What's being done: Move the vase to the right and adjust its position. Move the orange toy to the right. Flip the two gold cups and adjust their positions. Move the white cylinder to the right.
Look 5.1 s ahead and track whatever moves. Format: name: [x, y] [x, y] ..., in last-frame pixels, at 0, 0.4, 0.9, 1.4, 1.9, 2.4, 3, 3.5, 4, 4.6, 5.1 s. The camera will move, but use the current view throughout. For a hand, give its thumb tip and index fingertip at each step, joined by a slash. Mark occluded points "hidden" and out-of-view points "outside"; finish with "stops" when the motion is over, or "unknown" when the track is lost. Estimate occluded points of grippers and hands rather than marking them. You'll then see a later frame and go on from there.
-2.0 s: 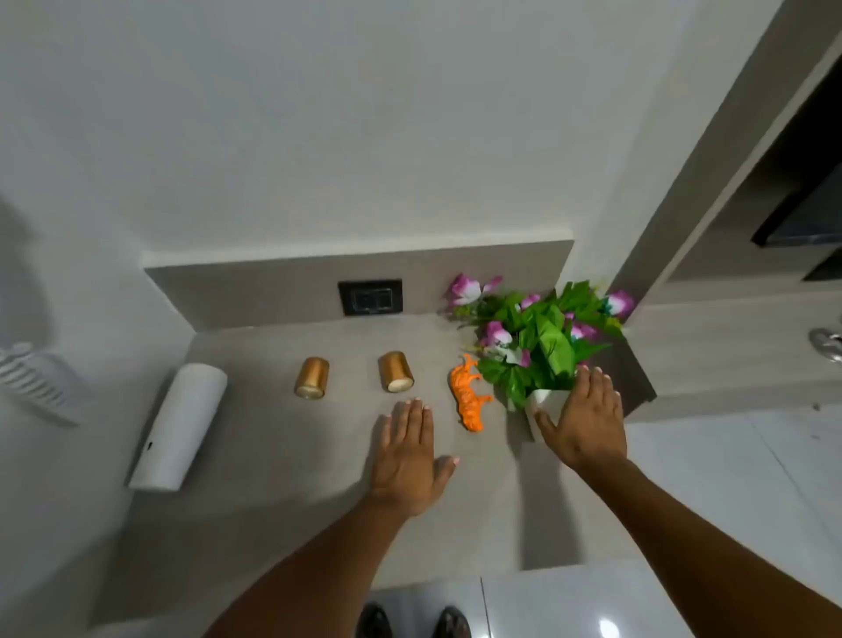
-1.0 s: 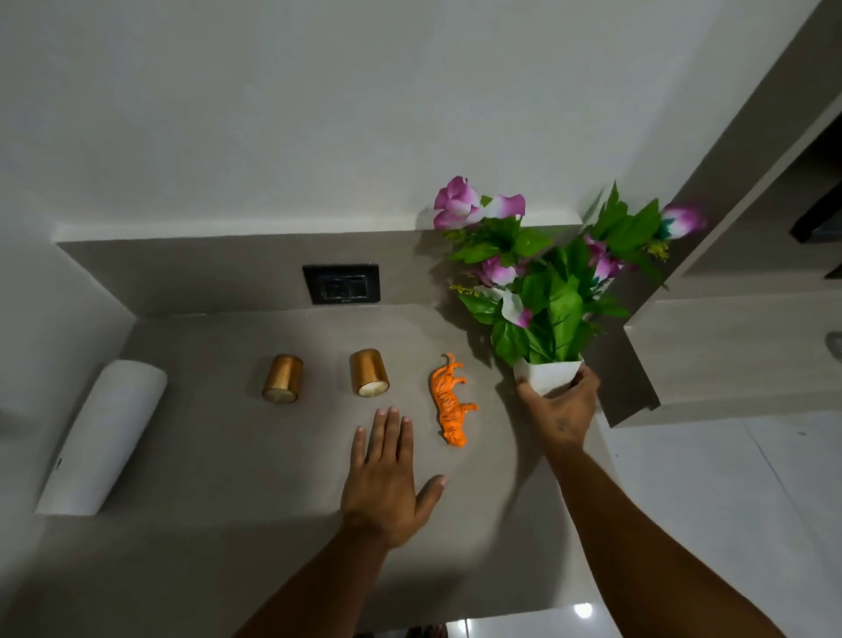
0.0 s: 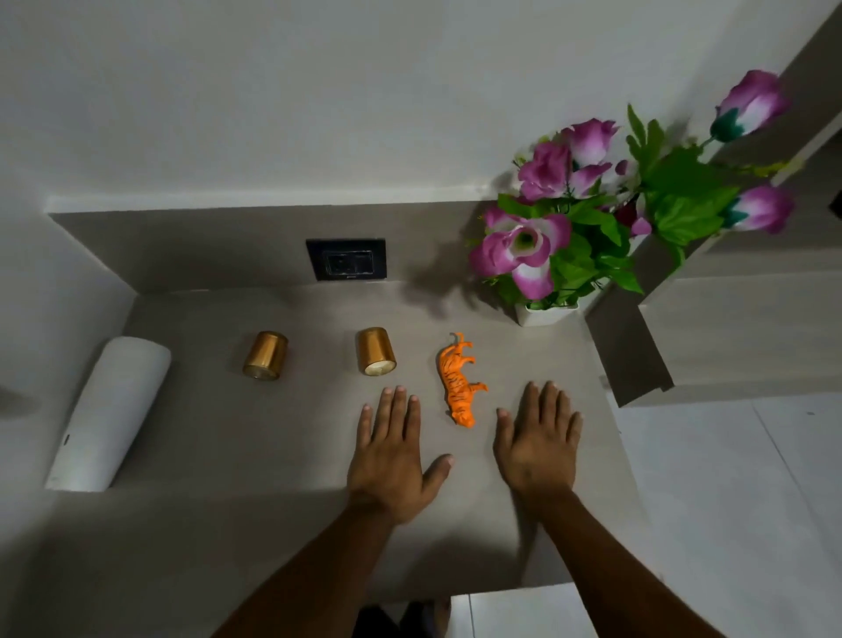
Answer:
orange toy tiger: [457, 381] [452, 370] [477, 339] [466, 344] [455, 351] [461, 343] [477, 315] [477, 332] stops
gold candle cup: [266, 355] [266, 355] [266, 355] [266, 355] [266, 355] [266, 355] [266, 355] [267, 346] [293, 311] [294, 318] [294, 318]
gold candle cup: [375, 351] [375, 351] [375, 351] [375, 351] [375, 351] [375, 351] [375, 351] [369, 347] [391, 303] [382, 306] [382, 306]
white cylinder: [111, 413] [111, 413] [111, 413] [111, 413] [111, 413] [111, 413] [111, 413] [111, 413] [111, 413] [111, 413] [82, 398]
left hand: [448, 452]/[410, 399] [448, 450]/[410, 397] [449, 450]/[413, 395] [379, 447]/[343, 397] [310, 369]/[279, 329] [396, 446]/[384, 391] [399, 446]/[385, 395] [302, 370]/[265, 336] [314, 329]/[299, 312] [191, 413]/[130, 372] [136, 416]/[76, 392]
right hand: [506, 412]/[536, 388] [435, 379]/[469, 373] [480, 306]/[468, 347] [416, 367]/[443, 352] [442, 361]/[458, 324] [472, 338]/[468, 324] [471, 319]/[483, 308] [347, 361]/[388, 339] [369, 317]/[396, 301] [294, 451]/[327, 407] [296, 453]/[328, 406]

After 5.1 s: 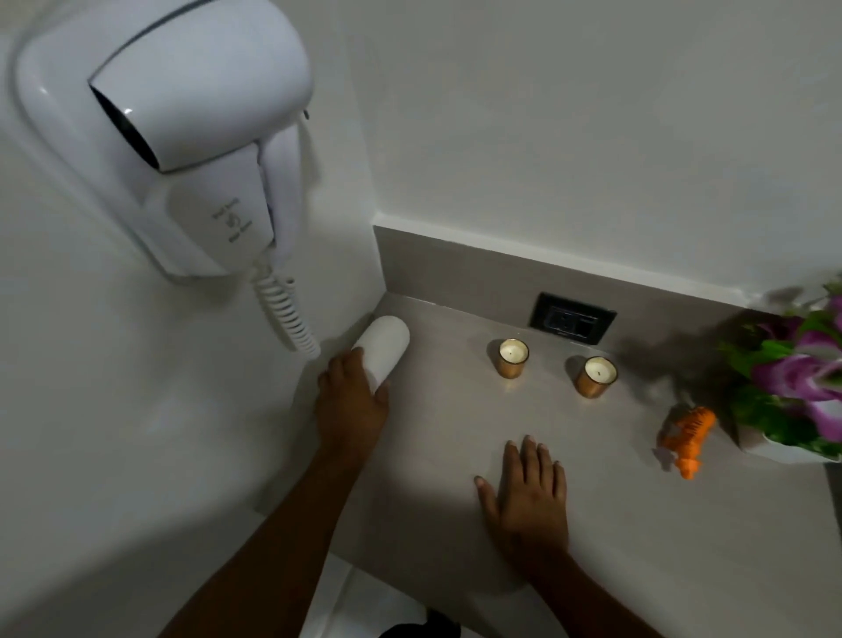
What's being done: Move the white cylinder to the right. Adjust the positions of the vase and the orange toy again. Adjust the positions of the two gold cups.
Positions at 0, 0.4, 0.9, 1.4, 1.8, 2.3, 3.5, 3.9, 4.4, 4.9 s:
white vase with pink flowers: [797, 392] [797, 392] [797, 392] [797, 392] [797, 392] outside [841, 373] stops
orange toy tiger: [691, 439] [691, 439] [691, 439] [691, 439] [691, 439] [691, 439] [687, 418] [687, 410] [688, 427] [688, 427]
white cylinder: [368, 366] [395, 312] [390, 284] [418, 271] stops
left hand: [385, 391]/[358, 358] [405, 303]/[394, 259] [390, 289]/[386, 238] [502, 417]/[479, 360] [601, 504]/[579, 437] [564, 492]/[540, 428] [562, 491]/[539, 430] [562, 492]/[537, 430] [526, 393]/[489, 364] [521, 372]/[488, 349]
right hand: [482, 476]/[513, 446] [481, 476]/[511, 446] [478, 480]/[508, 449] [532, 498]/[559, 471] [689, 524]/[732, 518] [749, 424]/[830, 431] [671, 423]/[708, 406] [670, 415]/[709, 401] [575, 399]/[615, 394] [575, 383]/[603, 387]

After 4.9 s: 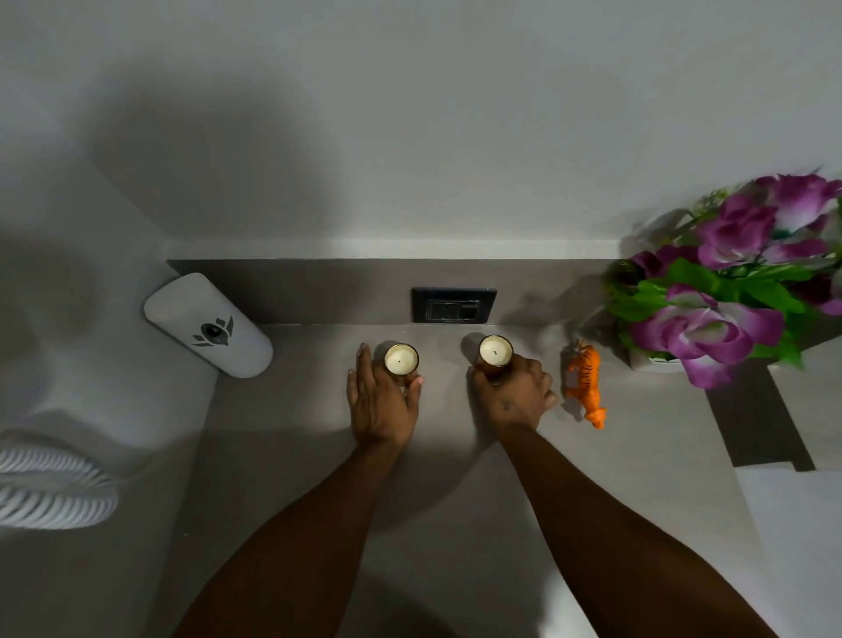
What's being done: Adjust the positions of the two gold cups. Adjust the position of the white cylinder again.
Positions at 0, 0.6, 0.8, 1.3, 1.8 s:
white cylinder: [209, 326] [209, 326] [209, 326] [209, 326] [184, 354]
left hand: [418, 375]/[376, 358] [412, 368]/[368, 346] [410, 384]/[361, 356] [374, 453]/[320, 410] [209, 322]/[188, 277]
right hand: [475, 370]/[503, 362] [483, 363]/[515, 354] [475, 390]/[529, 369] [414, 515]/[448, 460] [416, 517]/[450, 463]

